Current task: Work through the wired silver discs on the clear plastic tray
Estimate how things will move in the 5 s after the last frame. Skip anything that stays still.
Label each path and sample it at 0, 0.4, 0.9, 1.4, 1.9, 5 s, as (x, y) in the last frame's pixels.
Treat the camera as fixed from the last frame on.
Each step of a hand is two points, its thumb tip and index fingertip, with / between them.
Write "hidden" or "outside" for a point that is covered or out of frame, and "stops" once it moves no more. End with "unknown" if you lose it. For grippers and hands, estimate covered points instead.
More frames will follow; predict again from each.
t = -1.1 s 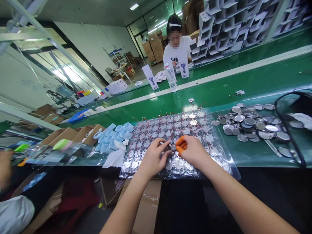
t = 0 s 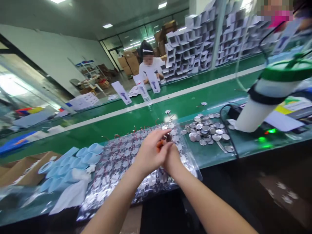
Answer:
flat metal blade tool: hidden hidden hidden hidden (191, 147) outside
wired silver disc: hidden hidden (138, 160) (144, 124) stops
left hand: (171, 144)/(173, 132) (178, 130)/(182, 123) (142, 162)/(145, 153) (138, 130)/(137, 127) (99, 190)/(95, 182) (168, 228)/(175, 216)
right hand: (156, 149)/(154, 146) (163, 146)/(161, 145) (164, 145)/(162, 143) (174, 140)/(172, 138) (194, 149)/(196, 146) (273, 203)/(266, 185)

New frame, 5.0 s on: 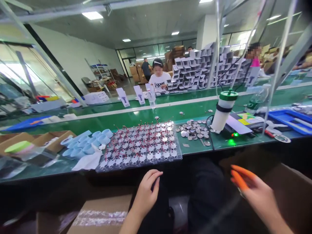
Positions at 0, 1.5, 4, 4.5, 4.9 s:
flat metal blade tool: (240, 192) (191, 147) hidden hidden hidden
left hand: (158, 180)/(163, 175) (154, 146)/(154, 142) unknown
right hand: (222, 168)/(223, 161) (192, 147)/(197, 147) (168, 137)/(170, 134) (168, 137)/(171, 134) (163, 134)/(169, 136)

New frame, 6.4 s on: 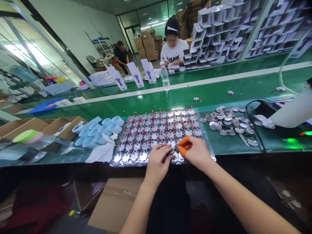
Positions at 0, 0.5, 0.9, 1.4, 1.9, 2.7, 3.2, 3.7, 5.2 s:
flat metal blade tool: (176, 149) (177, 146) hidden hidden hidden (216, 116) hidden hidden (177, 142)
wired silver disc: (171, 151) (171, 150) (172, 149) (174, 147) (176, 146) (196, 100) stops
left hand: (173, 155)/(174, 149) (164, 146)/(163, 137) (205, 128)/(206, 116) (192, 126)/(196, 121) (175, 148)/(177, 142) (204, 145)/(214, 140) unknown
right hand: (180, 149)/(179, 146) (181, 144)/(182, 142) (190, 137)/(189, 135) (196, 129)/(197, 128) (199, 125)/(200, 125) (219, 115)/(220, 116) unknown

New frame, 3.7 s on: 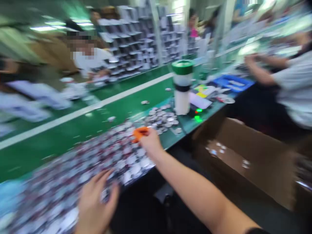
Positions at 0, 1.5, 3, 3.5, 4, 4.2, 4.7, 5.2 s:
flat metal blade tool: hidden (102, 176) (94, 189) (102, 183) (109, 178) (108, 177) (102, 184) (99, 186)
wired silver disc: hidden (86, 201) (92, 196) (93, 196) (96, 196) (92, 200) (92, 195) (94, 193)
right hand: (128, 133)/(133, 132) (107, 173)/(109, 169) (98, 186)/(100, 181) (108, 181)/(107, 177) (112, 175)/(113, 170) (113, 173)/(113, 169) (108, 182)/(108, 178) (103, 181)/(105, 176)

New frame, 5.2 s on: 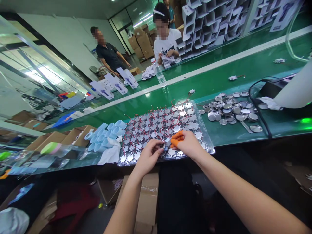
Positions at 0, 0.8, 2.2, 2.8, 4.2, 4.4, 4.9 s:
flat metal blade tool: (168, 144) (170, 146) (166, 137) (164, 138) stops
wired silver disc: (165, 147) (164, 148) (159, 142) (158, 143) stops
left hand: (163, 149)/(165, 144) (166, 150)/(167, 147) (154, 143)/(156, 135) (153, 143)/(157, 137) (151, 143)/(154, 137) (151, 143)/(155, 138) (152, 143)/(156, 138)

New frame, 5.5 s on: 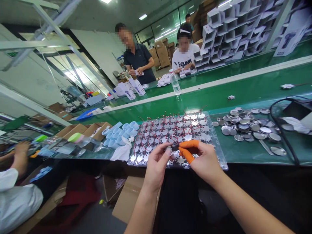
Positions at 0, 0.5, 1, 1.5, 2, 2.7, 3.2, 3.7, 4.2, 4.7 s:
flat metal blade tool: (176, 147) (175, 148) (174, 150) (173, 151) (177, 153) (177, 151) (180, 145) hidden hidden hidden
wired silver disc: (169, 151) (168, 151) (168, 152) (167, 152) (161, 160) (157, 159) (160, 155) (167, 155) (175, 154) (175, 156)
left hand: (170, 151)/(170, 144) (172, 149)/(171, 144) (171, 151)/(170, 146) (171, 152)/(168, 146) (162, 156)/(157, 145) (162, 158)/(161, 149) (166, 156)/(164, 146) (234, 123)/(237, 113) (171, 154)/(178, 148) (172, 158)/(179, 160)
right hand: (181, 151)/(180, 147) (179, 151)/(179, 147) (177, 151)/(178, 148) (176, 152)/(177, 149) (181, 151)/(182, 149) (179, 150)/(180, 148) (183, 142)/(185, 140) (200, 141)/(199, 139) (192, 137)/(193, 135) (189, 138)/(191, 137)

